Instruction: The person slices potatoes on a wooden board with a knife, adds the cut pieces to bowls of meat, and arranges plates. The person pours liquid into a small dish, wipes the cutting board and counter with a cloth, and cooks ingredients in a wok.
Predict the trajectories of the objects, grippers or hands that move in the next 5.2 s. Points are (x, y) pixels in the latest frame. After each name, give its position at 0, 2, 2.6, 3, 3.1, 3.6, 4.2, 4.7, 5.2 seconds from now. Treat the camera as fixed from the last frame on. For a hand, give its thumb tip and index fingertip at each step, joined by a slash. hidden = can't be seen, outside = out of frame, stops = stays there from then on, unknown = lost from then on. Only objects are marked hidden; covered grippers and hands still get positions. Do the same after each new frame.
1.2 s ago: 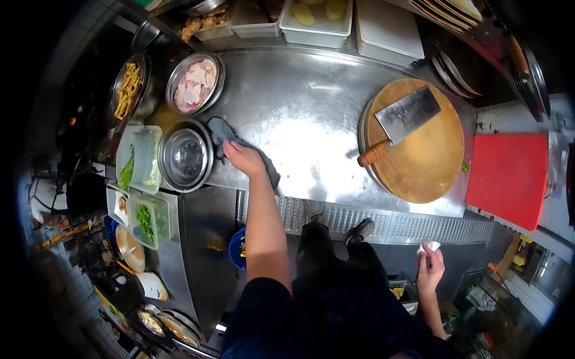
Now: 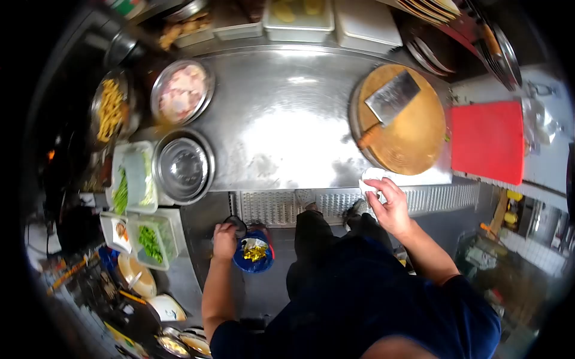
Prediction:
gray cleaning cloth: (234, 225) (251, 114) stops
mesh strainer with flat wooden handle: (112, 112) (112, 112) (112, 112) (112, 112) (112, 112) (112, 112) (112, 112) (89, 116) (56, 112)
bunch of yellow fried strips: (110, 109) (110, 109) (110, 109) (102, 123) (107, 119) (106, 116) (82, 134) (60, 154) (44, 134)
left hand: (234, 234)/(237, 226) (336, 313)/(333, 310) (298, 317)/(293, 317) (285, 298)/(286, 297) (285, 293)/(286, 293) (275, 291)/(278, 290) (266, 288)/(265, 287) (242, 289)/(243, 289) (247, 286)/(247, 287)
right hand: (371, 195)/(369, 181) (359, 266)/(363, 260) (202, 303)/(192, 297) (86, 125)/(86, 124) (93, 123)/(92, 123) (102, 126)/(101, 125) (101, 112)/(124, 107) (87, 128)/(91, 129) (51, 129)/(53, 125)

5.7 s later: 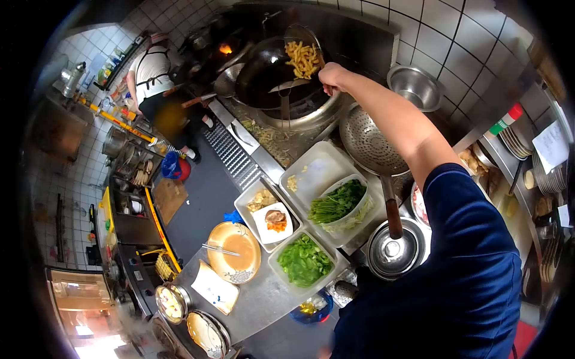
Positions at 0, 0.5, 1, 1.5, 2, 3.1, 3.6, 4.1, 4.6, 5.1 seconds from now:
mesh strainer with flat wooden handle: (305, 55) (293, 34) (388, 92) (389, 142) stops
bunch of yellow fried strips: (303, 59) (290, 78) (290, 78) (290, 78) (290, 78) (296, 72) (292, 77) (294, 77) (293, 81) (292, 82)
long metal skimmer: (287, 91) (287, 91) (287, 91) (287, 91) (287, 91) (275, 77) (286, 80) (273, 79) (281, 74) (273, 74)
left hand: (328, 335)/(323, 336) (325, 334)/(322, 335) (316, 336)/(314, 337) (304, 315)/(299, 309) (292, 151)/(270, 135) (280, 112)/(275, 108) (278, 118)/(274, 108) (276, 121)/(268, 111) (278, 123)/(273, 114) (276, 125)/(269, 115)
right hand: (324, 80)/(322, 84) (347, 76)/(345, 64) (457, 171)/(448, 162) (454, 201)/(445, 205) (496, 231)/(497, 222) (452, 299)/(457, 289) (451, 298)/(455, 288) (450, 299)/(455, 289) (448, 298)/(453, 287) (446, 300)/(451, 289)

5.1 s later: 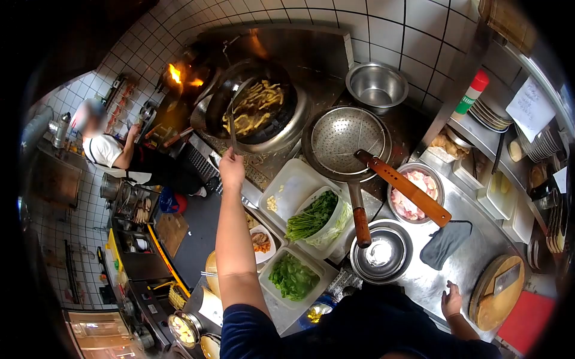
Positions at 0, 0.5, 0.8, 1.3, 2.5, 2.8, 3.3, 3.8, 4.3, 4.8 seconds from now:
left hand: (239, 155)/(232, 147) (239, 158)/(229, 148) (239, 160)/(229, 148) (235, 166)/(231, 156) (258, 335)/(271, 318) outside outside outside outside outside
right hand: (446, 294)/(449, 282) (445, 294)/(448, 283) (444, 294)/(447, 283) (442, 294)/(445, 283) (403, 305)/(401, 300) (382, 343)/(385, 343) outside (278, 328)/(278, 322) (254, 297)/(257, 292) (236, 311)/(237, 308)

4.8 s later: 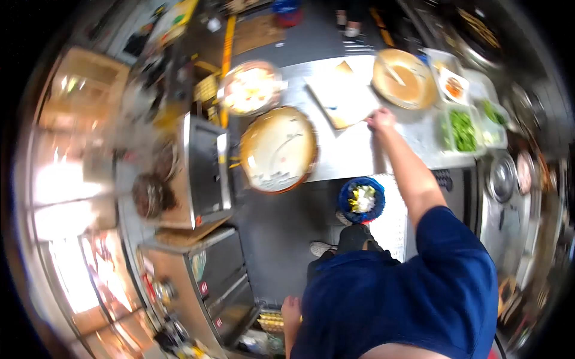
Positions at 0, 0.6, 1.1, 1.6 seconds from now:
left hand: (297, 296)/(293, 295) (244, 279)/(250, 279) (173, 250)/(178, 247) (138, 183)/(150, 177)
right hand: (374, 112)/(375, 111) (231, 218)/(219, 203) (179, 206)/(173, 191) (178, 138)/(180, 130)

